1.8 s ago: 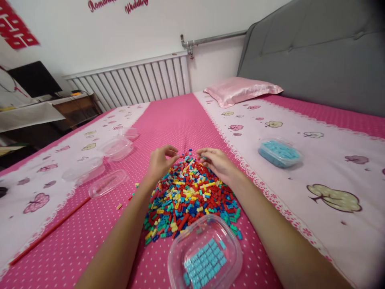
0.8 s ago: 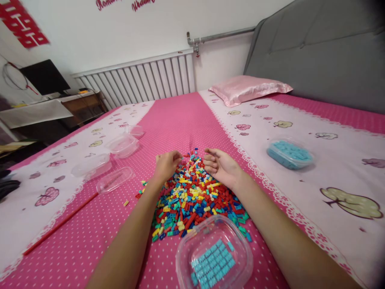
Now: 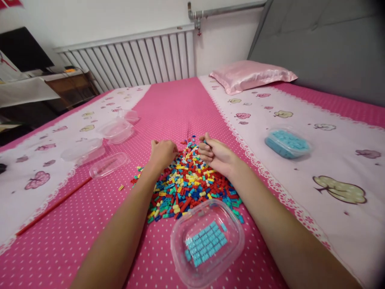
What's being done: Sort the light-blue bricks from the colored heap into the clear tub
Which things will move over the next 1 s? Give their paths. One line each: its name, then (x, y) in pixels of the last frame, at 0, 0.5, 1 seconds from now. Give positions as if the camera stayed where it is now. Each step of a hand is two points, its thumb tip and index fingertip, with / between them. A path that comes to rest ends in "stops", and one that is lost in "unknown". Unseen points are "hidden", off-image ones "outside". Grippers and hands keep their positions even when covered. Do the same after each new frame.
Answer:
handful of light-blue bricks: (205, 142) (199, 153) (201, 165)
left hand: (180, 152)/(176, 153) (192, 182)/(188, 180) (191, 182)/(181, 167)
right hand: (200, 133)/(194, 137) (189, 149)/(188, 157) (190, 182)/(189, 179)

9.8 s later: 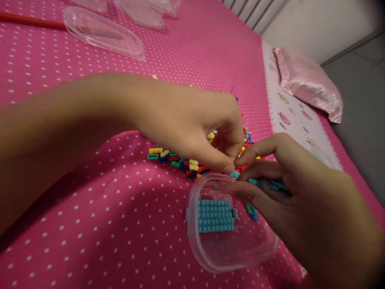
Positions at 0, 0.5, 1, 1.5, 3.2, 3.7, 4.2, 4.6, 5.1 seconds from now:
handful of light-blue bricks: (272, 185) (272, 199) hidden hidden hidden (234, 211) (259, 184) (285, 155) (299, 159)
small light-blue brick: (235, 174) (230, 183) hidden hidden hidden hidden (205, 197) stops
small light-blue brick: hidden hidden hidden hidden hidden hidden hidden (270, 142) (261, 145)
left hand: (225, 167)/(217, 173) (233, 163)/(213, 158) (231, 167)/(203, 166) (227, 168)/(198, 164) (217, 169)/(201, 168) (214, 170)/(199, 165) (221, 158)/(211, 163) (255, 144)/(248, 140) (253, 145)/(249, 145)
right hand: (225, 177)/(238, 170) (245, 187)/(236, 186) (231, 205)/(211, 211) (231, 205)/(209, 207) (226, 209)/(207, 216) (231, 207)/(211, 199) unknown

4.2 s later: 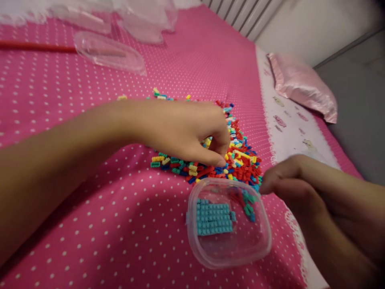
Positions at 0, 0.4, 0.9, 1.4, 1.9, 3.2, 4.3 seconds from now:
handful of light-blue bricks: (254, 187) (274, 161) (287, 164) hidden hidden hidden hidden
small light-blue brick: hidden (259, 150) (252, 153) (236, 200) (212, 201) (216, 200) (216, 200)
left hand: (219, 163)/(210, 168) (248, 151)/(242, 148) (246, 152)/(243, 152) (252, 160)/(234, 158) (234, 172)/(219, 175) (252, 152)/(250, 151) (258, 142)/(241, 140)

